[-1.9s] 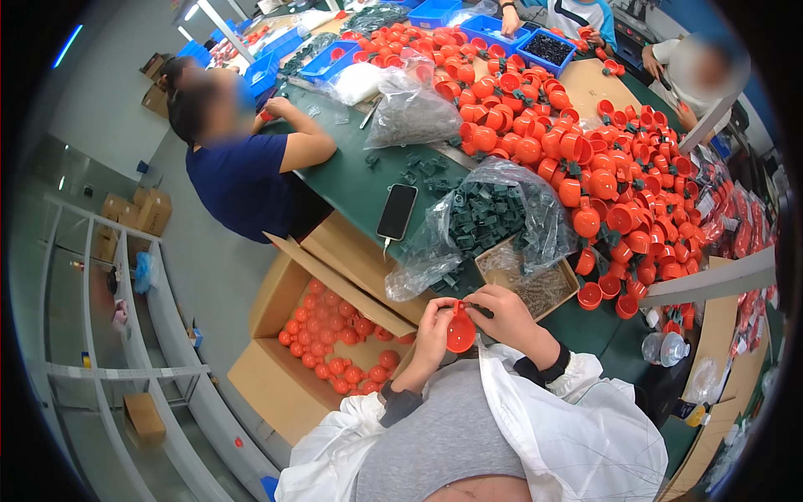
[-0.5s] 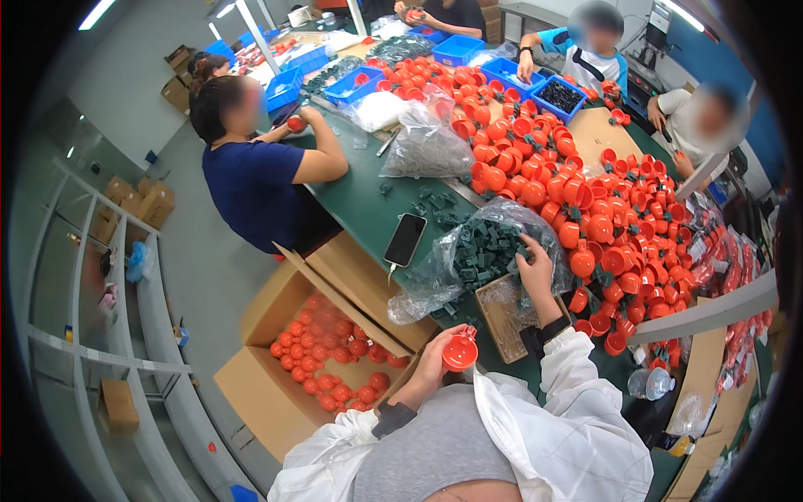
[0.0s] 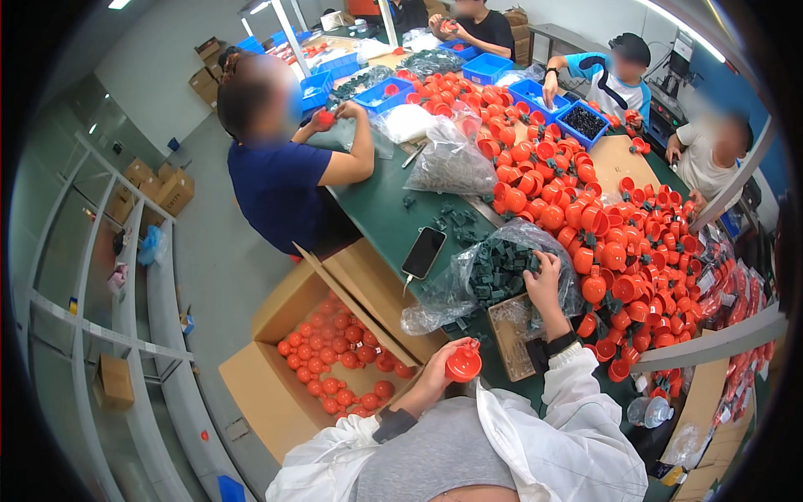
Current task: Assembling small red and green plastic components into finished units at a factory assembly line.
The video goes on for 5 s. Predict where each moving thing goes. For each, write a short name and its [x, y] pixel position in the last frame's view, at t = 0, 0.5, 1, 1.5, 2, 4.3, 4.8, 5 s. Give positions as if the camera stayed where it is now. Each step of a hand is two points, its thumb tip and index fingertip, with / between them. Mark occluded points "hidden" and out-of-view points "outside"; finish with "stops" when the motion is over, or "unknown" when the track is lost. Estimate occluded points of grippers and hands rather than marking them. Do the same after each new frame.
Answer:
small dark green plastic clip: [533, 265] [522, 309] [491, 336] [488, 338] [484, 341] hidden hidden hidden
left hand: [454, 345]/[469, 337] [448, 333]/[472, 329] [443, 336]/[472, 338] [442, 338]/[472, 342] [441, 338]/[465, 342] [448, 362]/[450, 360] [440, 364]/[444, 362] [428, 376]/[434, 378]
right hand: [529, 271]/[534, 253] [538, 303]/[518, 296] [498, 332]/[484, 324] [490, 349]/[482, 329] [485, 352]/[477, 333] [655, 271]/[656, 266] [655, 274]/[658, 275] [653, 273]/[654, 273]

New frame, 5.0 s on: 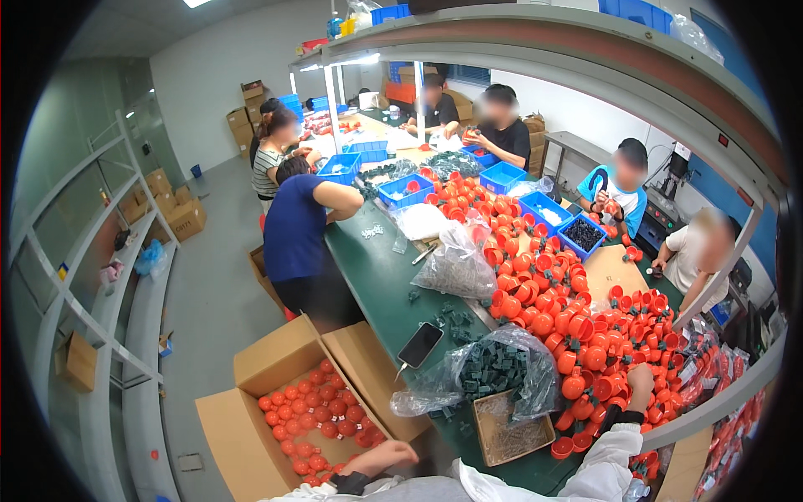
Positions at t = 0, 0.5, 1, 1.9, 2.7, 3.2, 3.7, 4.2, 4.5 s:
red plastic cup: hidden hidden hidden [321, 426] [367, 441] [418, 465] [420, 462] [436, 450] [438, 456]
left hand: [408, 454]/[413, 457] [351, 442]/[355, 449] [346, 445]/[348, 450] [299, 417]/[323, 413] [357, 426]/[376, 427] [415, 447]/[426, 450] [416, 446]/[426, 450] [435, 431]/[438, 427] [438, 439]/[440, 432]
right hand: [633, 372]/[634, 372] [629, 377]/[627, 378] [635, 373]/[629, 374] [629, 378]/[622, 378] [546, 402]/[544, 400] [481, 427]/[479, 425] [604, 374]/[605, 372] [460, 435]/[456, 432] [451, 440]/[449, 438]

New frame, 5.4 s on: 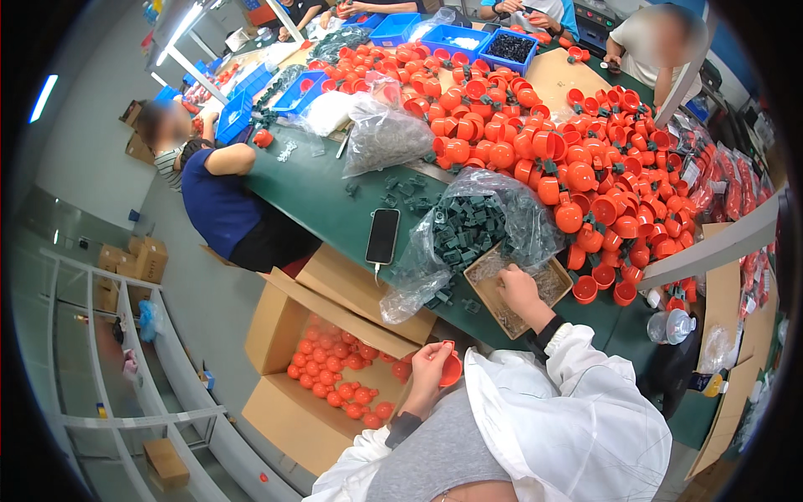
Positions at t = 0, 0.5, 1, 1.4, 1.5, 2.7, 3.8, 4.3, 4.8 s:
red plastic cup: [448, 368] [452, 364] [487, 344] [508, 324] [508, 326] [495, 327] [466, 325] [453, 324] [461, 332]
small dark green plastic clip: hidden hidden hidden hidden hidden hidden hidden [509, 260] [481, 300]
left hand: [448, 345]/[449, 345] [451, 341]/[456, 342] [488, 314]/[492, 318] [517, 294]/[518, 295] [515, 296]/[517, 301] [492, 291]/[505, 307] [453, 304]/[463, 294] [438, 313]/[453, 296] [438, 314]/[464, 309]
right hand: [500, 287]/[502, 281] [504, 276]/[506, 276] [509, 275]/[509, 272] [518, 282]/[517, 281] [519, 283]/[516, 283] [507, 286]/[505, 284] [484, 249]/[482, 241] [513, 248]/[503, 248] [491, 312]/[471, 291]

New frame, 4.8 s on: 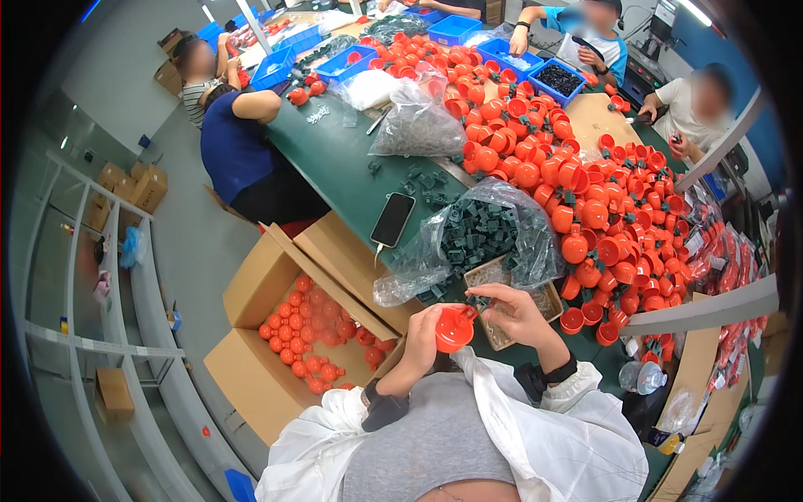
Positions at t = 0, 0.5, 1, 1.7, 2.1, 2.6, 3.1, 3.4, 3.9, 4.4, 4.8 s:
red plastic cup: [453, 329] [451, 327] [446, 329] [439, 326] [432, 327] hidden hidden hidden hidden hidden hidden
small dark green plastic clip: [481, 302] [473, 304] [473, 322] [467, 326] hidden hidden hidden hidden hidden hidden hidden
red plastic cup: hidden hidden hidden hidden hidden hidden hidden hidden [351, 328] [435, 337] [432, 340]
left hand: [437, 306]/[461, 307] [435, 305]/[458, 305] [431, 305]/[454, 313] [455, 326]/[445, 316] [444, 321]/[436, 314] [297, 329]/[297, 329] [351, 326]/[347, 318] [347, 337]/[336, 332] [320, 316]/[353, 308] [429, 321]/[438, 310] [429, 326]/[436, 314]
right hand: [486, 316]/[473, 292] [480, 317]/[466, 292] [469, 331]/[458, 311] [463, 334]/[460, 318] [456, 331]/[449, 317] [611, 212]/[614, 198] [510, 295]/[510, 294] [493, 288]/[495, 285] [485, 287]/[489, 284] [456, 317]/[450, 314] [453, 317]/[449, 313]

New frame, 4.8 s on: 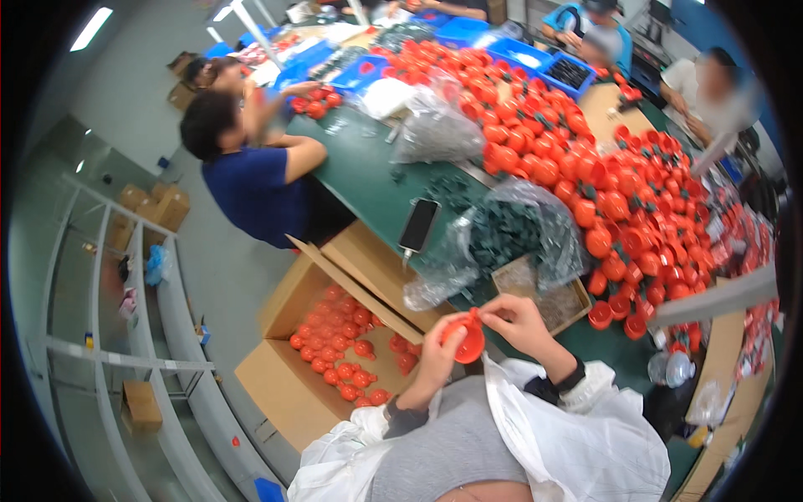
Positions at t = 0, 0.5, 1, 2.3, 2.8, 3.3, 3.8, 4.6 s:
red plastic cup: [465, 341] [467, 344] [439, 361] [451, 364] [454, 364] [481, 351] [451, 358] [435, 360]
left hand: [463, 327]/[468, 316] [472, 339]/[470, 323] [441, 337]/[441, 340] [455, 344]/[457, 350] [455, 343]/[457, 347] [489, 319]/[492, 330] [444, 340]/[454, 339] [423, 345]/[432, 340]
right hand: [486, 318]/[482, 314] [483, 323]/[482, 319] [477, 314]/[478, 302] [539, 297]/[537, 296] [534, 295]/[530, 293] [521, 303]/[522, 298] [481, 301]/[483, 297] [503, 305]/[503, 301]

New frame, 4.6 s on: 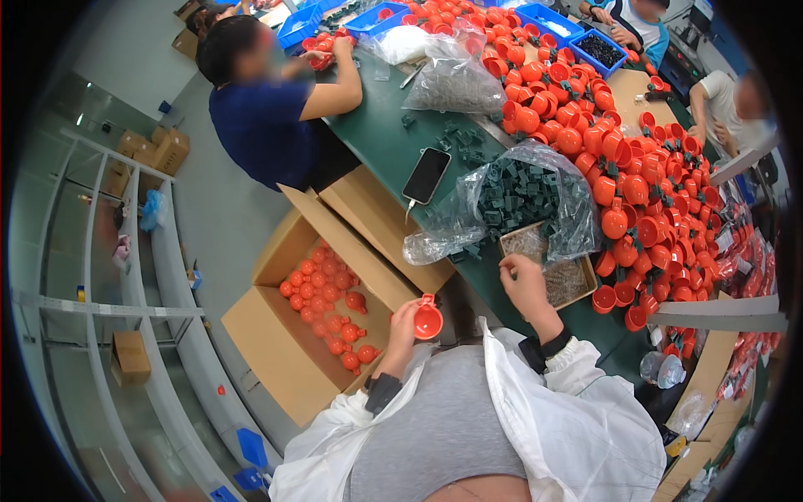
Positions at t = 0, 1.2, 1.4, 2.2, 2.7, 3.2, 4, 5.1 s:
red plastic cup: [427, 321] [410, 354] [449, 346] [504, 300] [513, 301] [512, 302] [503, 301] [480, 275]
left hand: [415, 305]/[425, 300] [402, 333]/[411, 328] [451, 318]/[460, 322] [511, 266]/[509, 283] [525, 273]/[522, 276] [523, 270]/[521, 287] [516, 268]/[517, 283] [476, 257]/[481, 248]
right hand: [504, 270]/[505, 266] [541, 248]/[546, 246] [540, 254]/[541, 252] [527, 266]/[524, 259] [529, 267]/[526, 265] [540, 258]/[538, 251] [520, 280]/[520, 274] [498, 250]/[500, 240]

